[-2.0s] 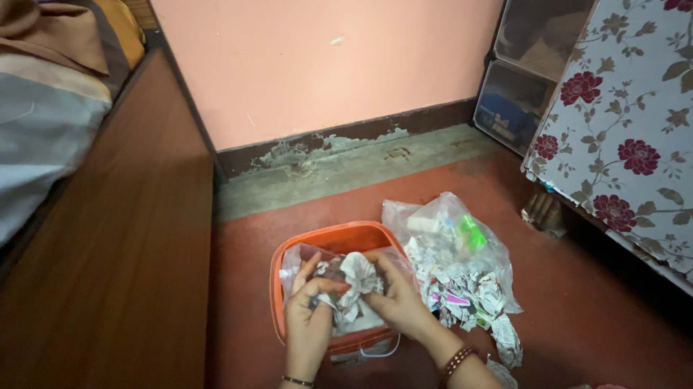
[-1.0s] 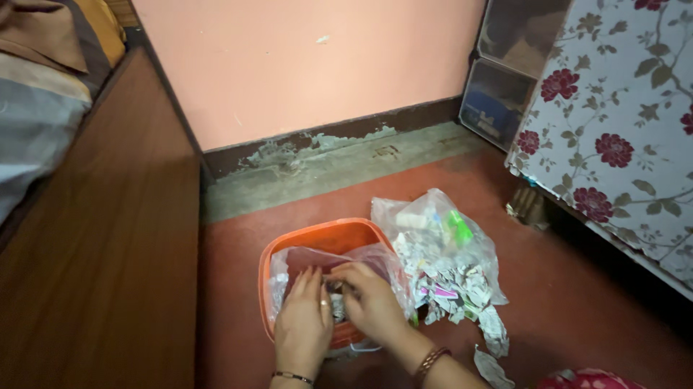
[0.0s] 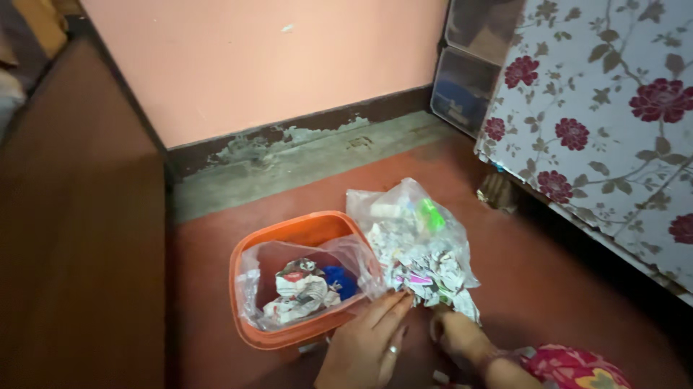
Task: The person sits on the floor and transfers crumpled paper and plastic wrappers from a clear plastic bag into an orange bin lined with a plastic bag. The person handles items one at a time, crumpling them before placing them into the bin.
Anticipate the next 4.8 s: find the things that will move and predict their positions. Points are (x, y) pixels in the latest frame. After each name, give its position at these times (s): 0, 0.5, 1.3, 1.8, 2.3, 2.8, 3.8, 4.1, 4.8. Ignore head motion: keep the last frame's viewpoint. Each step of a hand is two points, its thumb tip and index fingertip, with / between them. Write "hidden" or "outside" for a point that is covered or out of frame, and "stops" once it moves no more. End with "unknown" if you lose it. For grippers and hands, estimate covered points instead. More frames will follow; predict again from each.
pointed newspaper scrap: (439, 327) (305, 263) (296, 280) (290, 269) stops
small newspaper scrap: hidden hidden (421, 325) (421, 325) (430, 323) (397, 313) (309, 286) (314, 287) (322, 289)
left hand: (400, 334)/(409, 299) (279, 269)/(253, 246) (275, 270)/(282, 258) (335, 293)/(330, 260) (422, 369)/(420, 313) (414, 354)/(423, 303) (304, 303)/(305, 277) (308, 302)/(303, 267) (400, 341)/(409, 296)
right hand: (441, 331)/(436, 326) (332, 291)/(322, 251) (297, 306)/(302, 291) (367, 260)/(350, 250) (439, 352)/(426, 341) (421, 310)/(414, 295) (311, 300)/(319, 295) (322, 300)/(327, 288) (440, 338)/(445, 320)

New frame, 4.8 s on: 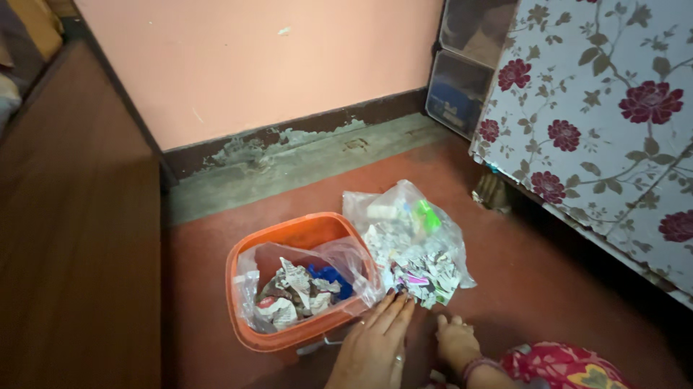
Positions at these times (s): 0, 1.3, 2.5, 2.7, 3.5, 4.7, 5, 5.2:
long crumpled newspaper scrap: hidden (305, 292) (300, 279) (303, 283) (317, 298) (317, 298) hidden hidden
crumpled printed paper piece: hidden (438, 273) (438, 273) (438, 273) (441, 267) (431, 270) (390, 267) (325, 271)
left hand: (400, 346)/(409, 300) (301, 288)/(297, 264) (296, 285)/(291, 263) (324, 295)/(308, 256) (417, 339)/(399, 287) (390, 323)/(377, 277) (352, 303)/(342, 261) (327, 292)/(311, 252)
right hand: (439, 340)/(443, 322) (309, 281)/(306, 268) (304, 293)/(309, 270) (310, 285)/(307, 252) (423, 290)/(430, 265) (445, 263)/(440, 261) (402, 261)/(392, 252) (341, 275)/(333, 260)

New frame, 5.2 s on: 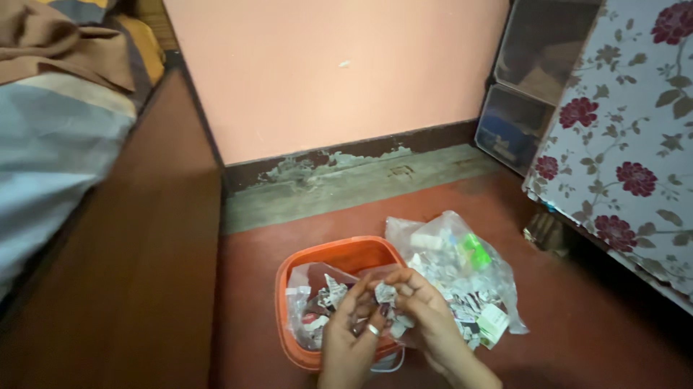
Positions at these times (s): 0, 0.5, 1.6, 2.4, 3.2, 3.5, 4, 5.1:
crumpled printed paper piece: (386, 294) (344, 295) (350, 309) (376, 309) (350, 299) (350, 299) hidden hidden
small white paper scrap: hidden hidden (480, 376) hidden hidden (467, 329) (358, 288) (348, 302)
left hand: (382, 315)/(369, 274) (333, 303)/(333, 278) (327, 313)/(340, 284) (367, 323)/(365, 278) (441, 378)/(445, 324) (383, 322)/(389, 297) (345, 316)/(347, 280) (328, 299)/(321, 276)
right hand: (398, 300)/(390, 285) (373, 283)/(366, 272) (372, 298)/(356, 297) (385, 303)/(377, 280) outside/(447, 363) (465, 332)/(464, 318) (358, 297)/(357, 279) (359, 302)/(350, 284)

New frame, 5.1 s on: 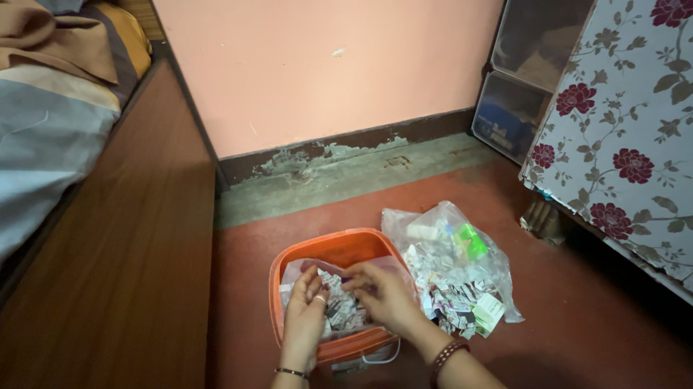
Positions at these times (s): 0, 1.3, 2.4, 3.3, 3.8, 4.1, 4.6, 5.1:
crumpled paper with blue stripe: (457, 300) (457, 300) (462, 304) (395, 297) (327, 285) (321, 286) (316, 287) (305, 289)
left hand: (324, 292)/(316, 269) (327, 279)/(312, 253) (441, 322)/(437, 315) (403, 330)/(385, 276) (324, 286)/(331, 277) (341, 297)/(341, 282) (322, 291)/(334, 288) (304, 284)/(318, 278)
right hand: (355, 295)/(346, 277) (397, 274)/(381, 256) (488, 334)/(475, 305) (419, 333)/(420, 319) (341, 295)/(344, 261) (353, 282)/(349, 267) (346, 294)/(352, 267) (361, 288)/(356, 281)

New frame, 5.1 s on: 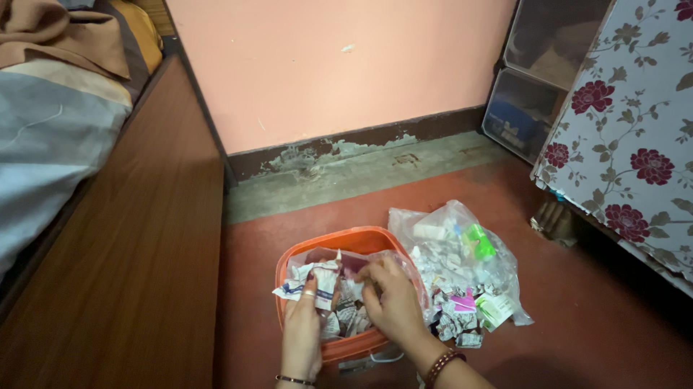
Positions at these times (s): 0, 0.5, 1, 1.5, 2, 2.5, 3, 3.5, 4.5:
crumpled paper with blue stripe: (311, 285) (340, 285) (347, 287) (349, 284) (345, 294) (339, 292) (350, 300) stops
dark crumpled wrapper: (430, 382) (430, 382) (430, 382) (430, 382) (430, 382) (430, 382) (430, 382) (443, 368) (464, 320)
left hand: (310, 280)/(324, 274) (336, 299)/(340, 287) (336, 299)/(337, 289) (346, 289)/(348, 282) (335, 306)/(334, 288) (349, 318)/(341, 308) (346, 309)/(331, 271) (438, 367)/(449, 331) (426, 349)/(423, 304)
right hand: (367, 286)/(362, 278) (349, 295)/(350, 269) (362, 286)/(356, 276) (360, 289)/(357, 281) (358, 290)/(352, 279) (361, 307)/(357, 302) (368, 284)/(360, 272) (449, 371)/(445, 351) (452, 320)/(455, 306)

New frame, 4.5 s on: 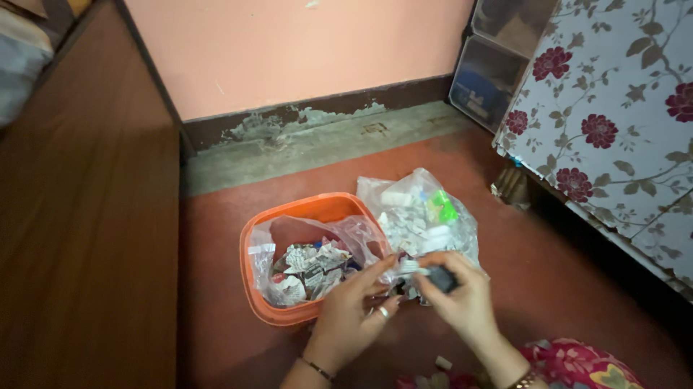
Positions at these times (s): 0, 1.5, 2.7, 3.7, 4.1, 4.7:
dark crumpled wrapper: (431, 276) (319, 254) (323, 236) (323, 236) (323, 236) hidden
small white cylindrical piece: (443, 363) (443, 363) (443, 363) (414, 292) (326, 253) hidden
left hand: (394, 305)/(391, 263) (316, 261)/(314, 249) (331, 264)/(330, 243) (348, 270)/(354, 249) (311, 270)/(310, 237) (304, 265)/(272, 218)
right hand: (419, 278)/(422, 264) (333, 256)/(327, 246) (387, 256)/(381, 249) (414, 304)/(411, 281) (335, 266)/(332, 246) (322, 274)/(332, 208)

